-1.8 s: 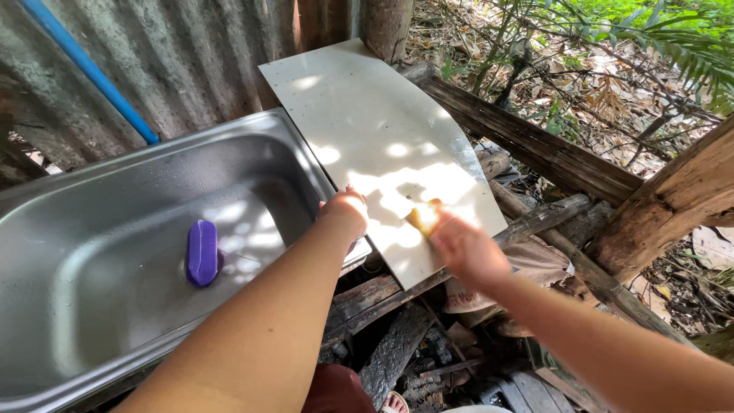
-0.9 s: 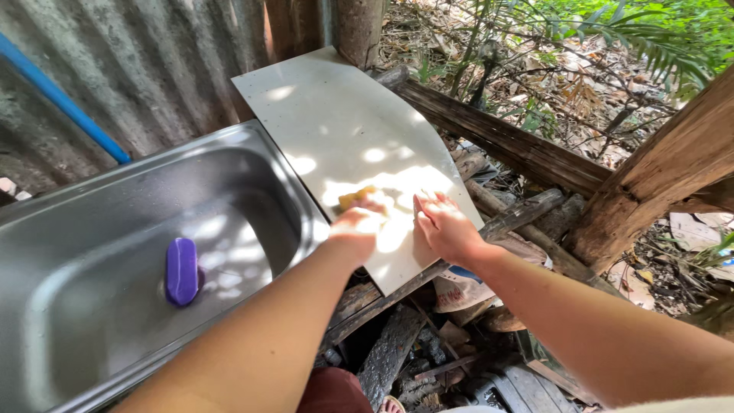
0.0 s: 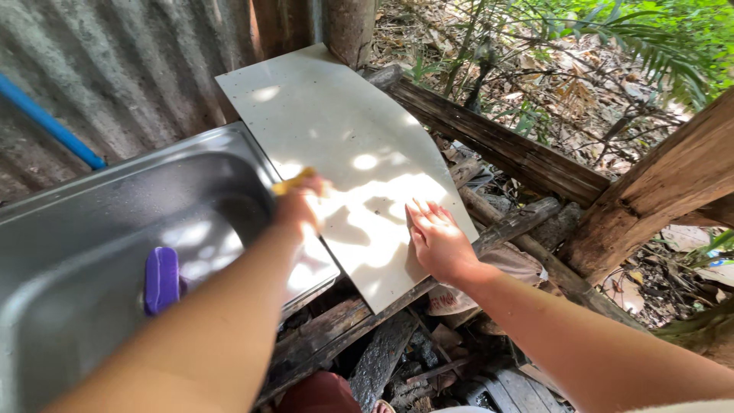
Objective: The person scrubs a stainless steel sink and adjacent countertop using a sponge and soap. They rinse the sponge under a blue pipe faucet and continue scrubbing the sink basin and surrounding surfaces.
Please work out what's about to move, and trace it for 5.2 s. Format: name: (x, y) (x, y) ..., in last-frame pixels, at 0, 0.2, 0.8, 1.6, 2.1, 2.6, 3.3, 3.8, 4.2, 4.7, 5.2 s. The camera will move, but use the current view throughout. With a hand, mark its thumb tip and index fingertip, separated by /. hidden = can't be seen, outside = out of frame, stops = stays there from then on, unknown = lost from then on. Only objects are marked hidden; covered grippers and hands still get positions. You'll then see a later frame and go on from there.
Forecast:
yellow and green sponge: (294, 182) (290, 186) (355, 219) (307, 198) (384, 137) (372, 123) (286, 207) (237, 304) (256, 266) (271, 288) (243, 313)
left hand: (333, 225)/(339, 219) (326, 223)/(334, 215) (349, 228)/(356, 222) (297, 222)/(299, 204) (326, 220)/(310, 186) (325, 219)/(311, 185) (258, 257)/(256, 256) (200, 312)/(197, 329) (196, 327)/(200, 342) (193, 327)/(197, 342) (189, 331)/(193, 344)
right hand: (417, 231)/(412, 202) (417, 230)/(413, 202) (358, 237)/(364, 196) (299, 213)/(310, 187) (368, 143)/(397, 128) (364, 130)/(377, 112) (296, 209)/(287, 189) (243, 315)/(242, 293) (258, 275)/(253, 248) (281, 304)/(277, 286) (244, 324)/(243, 293)

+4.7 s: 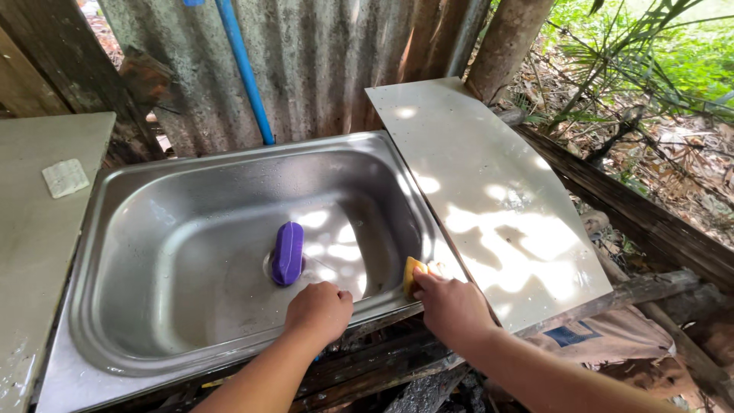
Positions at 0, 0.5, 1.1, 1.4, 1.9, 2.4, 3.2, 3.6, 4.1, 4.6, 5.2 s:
yellow and green sponge: (414, 275) (402, 290) (405, 261) (362, 279) (356, 258) (393, 260) (250, 275) (145, 263) (8, 172) (56, 164) (243, 266)
left hand: (344, 292)/(339, 307) (344, 294)/(338, 308) (346, 294)/(341, 308) (341, 283)/(337, 304) (327, 278)/(332, 289) (339, 276)/(334, 291) (230, 242)/(262, 260) (118, 258)/(151, 278) (19, 165)/outside (55, 159)/(49, 162) (216, 244)/(238, 255)
right hand: (424, 292)/(418, 275) (404, 299)/(403, 272) (414, 279)/(407, 260) (350, 256)/(366, 271) (359, 226)/(362, 253) (392, 260)/(396, 245) (257, 259)/(252, 270) (274, 264)/(273, 279) (269, 292)/(275, 308) (276, 287)/(290, 311) (249, 247)/(247, 253)

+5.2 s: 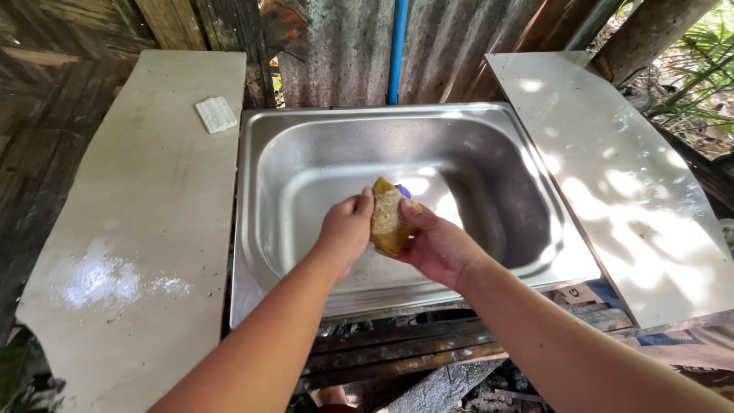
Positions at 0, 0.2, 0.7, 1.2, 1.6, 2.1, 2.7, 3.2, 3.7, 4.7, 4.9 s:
yellow and green sponge: (389, 218) (467, 231) (405, 287) (442, 270) (510, 265) (502, 282) (535, 269) (493, 287) (557, 300) (387, 344) (357, 348)
left hand: (367, 192)/(374, 206) (357, 236)/(346, 246) (347, 266)/(334, 285) (342, 263)/(331, 287) (338, 261)/(329, 282) (340, 265)/(329, 283) (341, 266)/(331, 283) (341, 266)/(331, 287) (341, 263)/(331, 279) (329, 258)/(341, 272) (293, 270)/(312, 280)
right hand: (410, 202)/(393, 206) (459, 220)/(467, 215) (414, 300)/(400, 274) (465, 298)/(437, 276) (556, 296)/(509, 258) (545, 302)/(493, 263) (565, 286)/(544, 245) (536, 301)/(505, 263) (591, 321)/(561, 280) (424, 380)/(389, 337) (396, 378)/(352, 340)

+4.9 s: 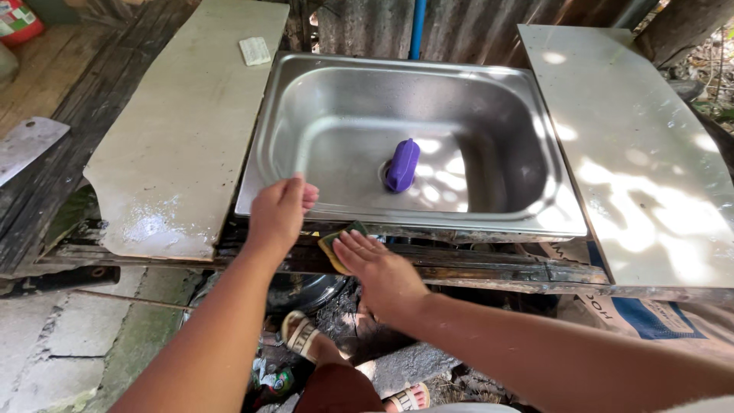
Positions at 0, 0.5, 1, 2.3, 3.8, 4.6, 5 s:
yellow and green sponge: (341, 247) (280, 244) (273, 242) (435, 247) (556, 270) (523, 206) (492, 206)
left hand: (297, 175)/(313, 192) (191, 158)/(217, 175) (147, 169)/(173, 186) (291, 154)/(302, 172) (338, 175)/(337, 195) (338, 178)/(332, 200) (335, 176)/(329, 197)
right hand: (371, 279)/(337, 238) (313, 267)/(276, 239) (312, 271)/(266, 242) (475, 256)/(433, 241) (593, 295)/(555, 277) (536, 225)/(520, 213) (517, 230)/(487, 201)

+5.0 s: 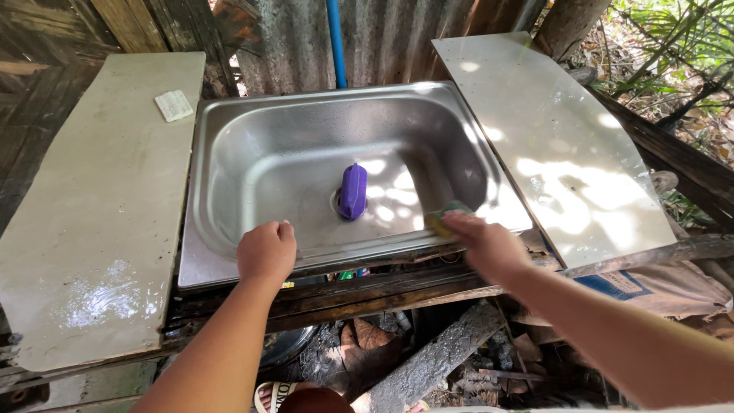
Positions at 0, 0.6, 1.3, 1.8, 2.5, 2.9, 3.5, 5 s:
yellow and green sponge: (446, 221) (328, 243) (210, 246) (196, 264) (178, 222) (195, 136) (193, 112) (307, 74)
left hand: (286, 222)/(285, 243) (273, 211)/(291, 227) (138, 209)/(143, 208) (134, 212)/(137, 210) (130, 203)/(134, 199) (152, 159)/(157, 156) (183, 164)/(157, 143) (196, 171)/(162, 146)
right hand: (474, 241)/(441, 217) (349, 264)/(325, 238) (237, 266)/(203, 249) (234, 274)/(194, 277) (200, 241)/(180, 232) (216, 154)/(205, 139) (199, 130)/(198, 119) (305, 55)/(305, 62)

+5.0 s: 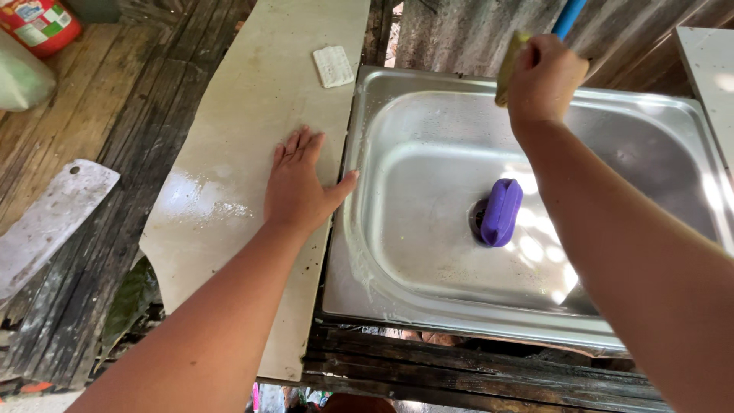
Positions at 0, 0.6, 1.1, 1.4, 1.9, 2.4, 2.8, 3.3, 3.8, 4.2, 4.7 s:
yellow and green sponge: (513, 68) (539, 77) (518, 77) (648, 94) (678, 128) (691, 141) (698, 267) (621, 285) (547, 302) (515, 313) (416, 279)
right hand: (522, 42)/(516, 50) (534, 78)/(531, 76) (503, 101)/(507, 85) (638, 101)/(641, 110) (668, 143)/(685, 136) (691, 167)/(697, 141) (687, 280)/(703, 276) (587, 301)/(611, 316) (539, 301)/(547, 318) (535, 318)/(499, 305) (421, 278)/(410, 282)

